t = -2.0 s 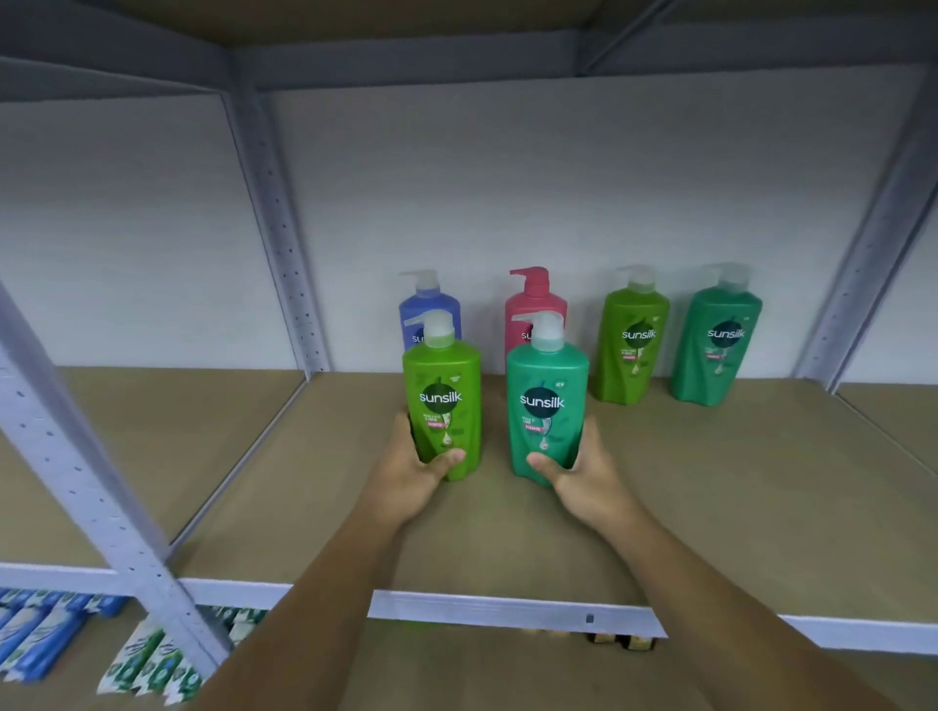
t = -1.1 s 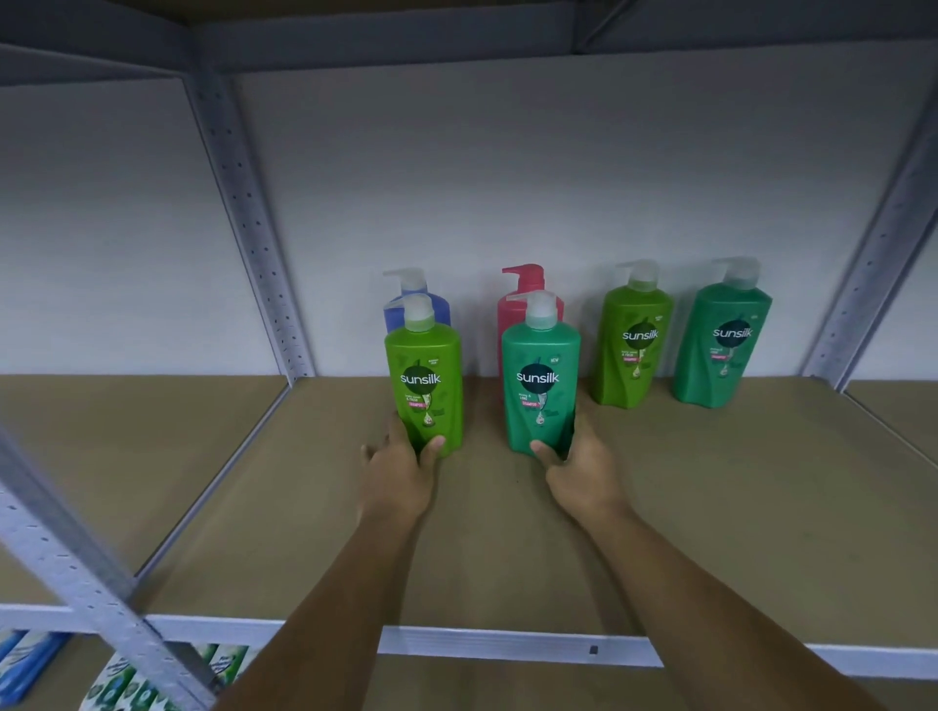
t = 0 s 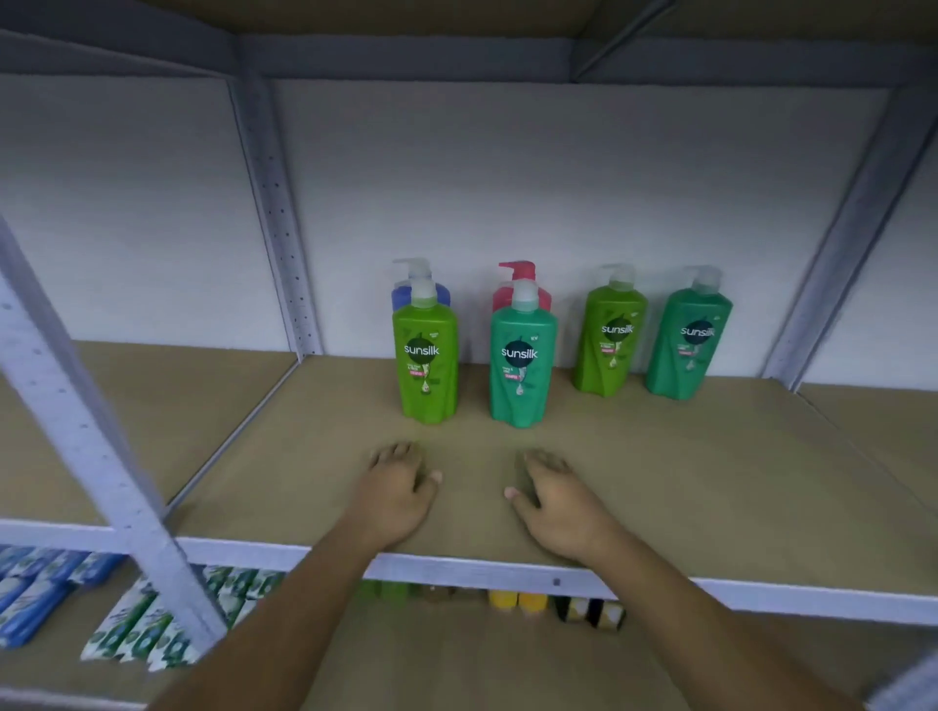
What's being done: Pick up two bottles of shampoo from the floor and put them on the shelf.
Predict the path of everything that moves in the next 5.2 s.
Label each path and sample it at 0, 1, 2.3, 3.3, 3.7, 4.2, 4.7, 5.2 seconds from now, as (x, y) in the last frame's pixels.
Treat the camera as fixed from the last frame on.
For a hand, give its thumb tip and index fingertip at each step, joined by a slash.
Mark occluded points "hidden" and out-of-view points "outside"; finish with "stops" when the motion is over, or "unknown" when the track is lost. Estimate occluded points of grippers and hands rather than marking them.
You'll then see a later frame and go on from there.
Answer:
lime green Sunsilk pump bottle: hidden outside outside outside outside outside outside (633, 518)
blue Sunsilk pump bottle: hidden outside outside outside outside outside outside (760, 533)
left hand: (438, 469)/(416, 461) outside outside outside outside outside outside/(562, 662) (661, 473)/(629, 400)
right hand: (511, 487)/(528, 451) outside outside outside outside outside outside/(732, 671) (761, 479)/(788, 426)

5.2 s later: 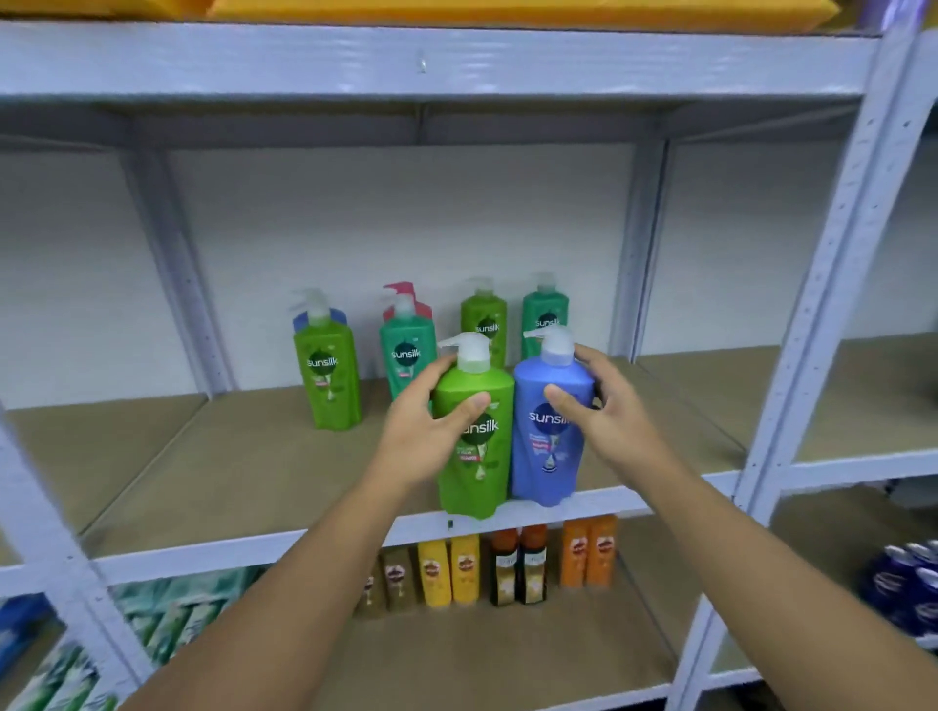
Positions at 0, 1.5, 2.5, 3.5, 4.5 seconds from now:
lime green Sunsilk pump bottle: (473, 435) (499, 358) (495, 345) (491, 354) hidden
blue Sunsilk pump bottle: (550, 425) (554, 357) (557, 342) (554, 349) hidden
left hand: (485, 399)/(463, 356) (512, 403)/(487, 389) (503, 386)/(469, 372) (484, 499)/(476, 473) outside
right hand: (548, 392)/(557, 353) (547, 405)/(560, 371) (559, 392)/(566, 370) (530, 508)/(524, 470) outside

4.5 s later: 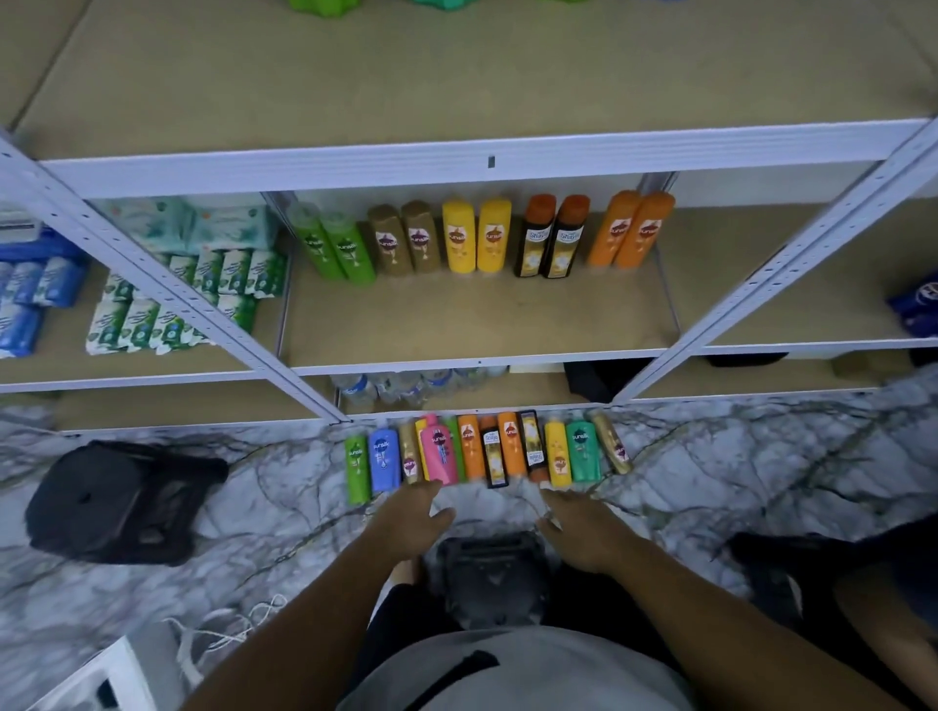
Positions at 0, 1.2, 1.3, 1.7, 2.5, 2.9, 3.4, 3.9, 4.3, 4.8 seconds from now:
blue Sunsilk pump bottle: (384, 457) (384, 457) (384, 457) (385, 456) (404, 492) (408, 495) (429, 496) (441, 504) (438, 501) (419, 456)
pink Sunsilk pump bottle: (437, 452) (437, 452) (437, 452) (438, 454) (450, 506) (448, 510) (463, 498) (472, 509) (472, 503) (468, 452)
left hand: (453, 509)/(441, 482) (383, 470)/(370, 461) (385, 465)/(372, 456) (393, 446)/(368, 431) (416, 499)/(398, 481) (420, 508)/(402, 487) (438, 512)/(426, 488) (445, 524)/(439, 494) (440, 520)/(439, 489) (425, 480)/(419, 439)
right hand: (539, 518)/(544, 484) (427, 460)/(431, 448) (425, 454)/(432, 438) (419, 445)/(435, 428) (439, 502)/(443, 490) (437, 508)/(437, 487) (462, 514)/(462, 481) (478, 527)/(472, 497) (476, 521)/(470, 491) (466, 478)/(470, 436)

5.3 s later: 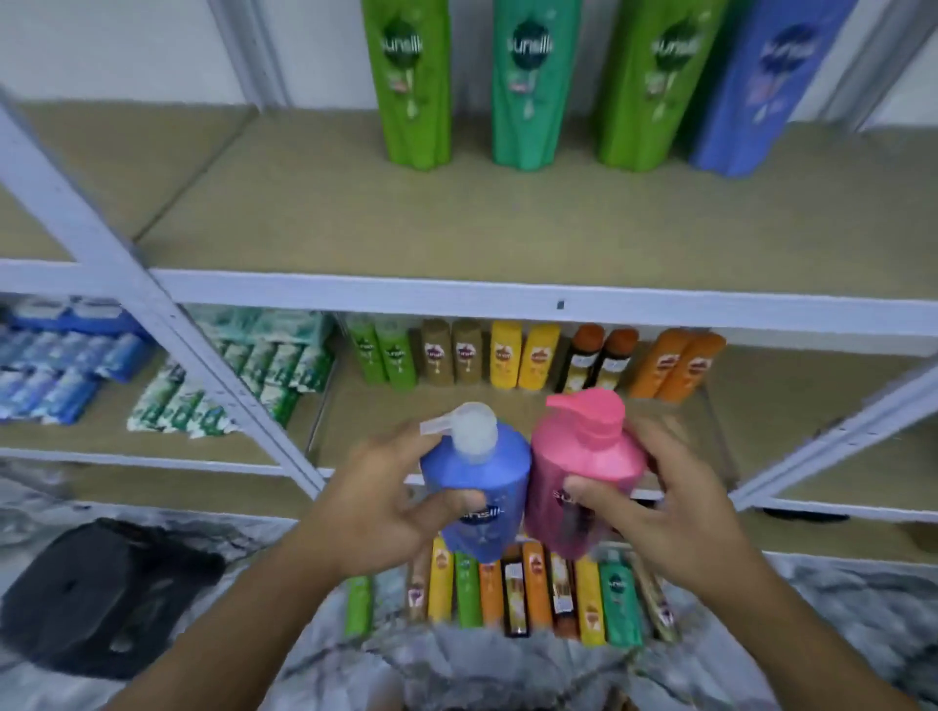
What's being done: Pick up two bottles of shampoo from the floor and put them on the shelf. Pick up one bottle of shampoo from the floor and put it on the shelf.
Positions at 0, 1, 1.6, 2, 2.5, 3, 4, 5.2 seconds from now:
blue Sunsilk pump bottle: (476, 484) (441, 141) (430, 128) (421, 118) (419, 118) (421, 120) (409, 111) (406, 140)
pink Sunsilk pump bottle: (582, 476) (546, 136) (536, 137) (538, 131) (533, 130) (520, 141) stops
left hand: (481, 491)/(477, 425) (420, 52)/(403, 1) (456, 206)/(421, 165) (447, 192)/(408, 156) (437, 183)/(407, 172) (436, 219)/(395, 196) (446, 186)/(369, 151) (539, 632)/(528, 577)
right hand: (574, 486)/(590, 409) (541, 57)/outside (521, 229)/(543, 168) (531, 214)/(556, 145) (528, 202)/(555, 156) (530, 220)/(563, 185) (523, 226)/(564, 184) (606, 660)/(611, 623)

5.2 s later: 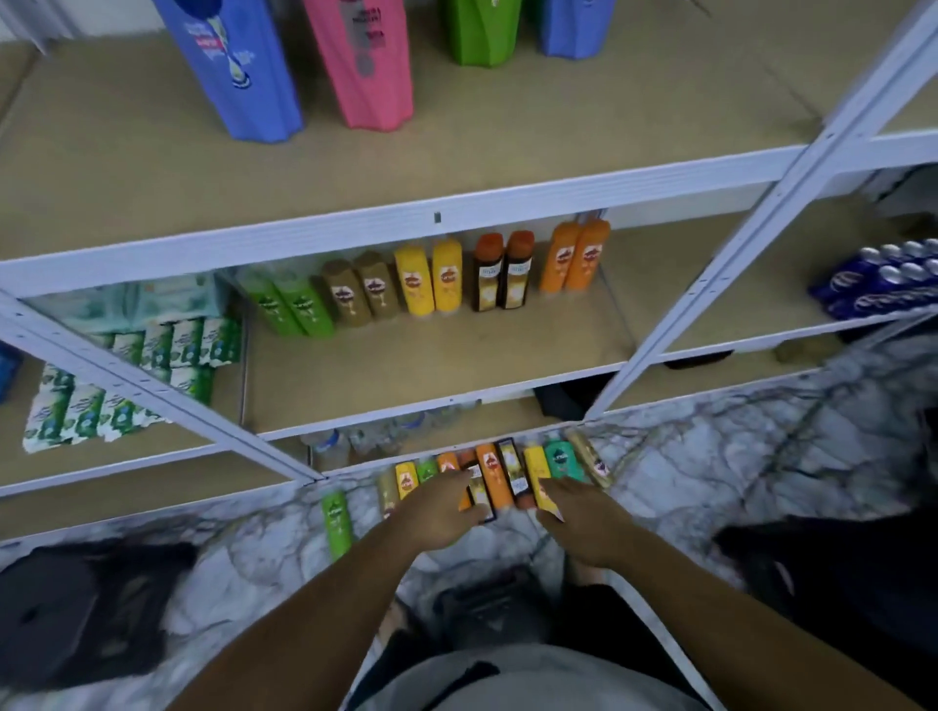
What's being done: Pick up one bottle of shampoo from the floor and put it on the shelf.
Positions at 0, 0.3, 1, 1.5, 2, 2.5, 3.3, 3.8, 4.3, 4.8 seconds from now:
teal Sunsilk pump bottle: (563, 459) (563, 459) (563, 459) (564, 468) (569, 482) (571, 484) (571, 370) (568, 164) (526, 33) (517, 39)
left hand: (486, 505)/(471, 467) (505, 529)/(488, 490) (565, 490)/(552, 476) (568, 490)/(555, 480) (576, 506)/(559, 488) (577, 510)/(564, 481) (571, 408)/(550, 352) (582, 219)/(549, 128) (556, 70)/(520, 4) (518, 110)/(494, 26)
right hand: (541, 509)/(543, 481) (572, 533)/(576, 509) (581, 493)/(585, 480) (551, 455)/(560, 435) (559, 479)/(568, 455) (569, 499)/(569, 471) (573, 368)/(586, 319) (578, 119)/(614, 6) outside (517, 90)/(528, 48)

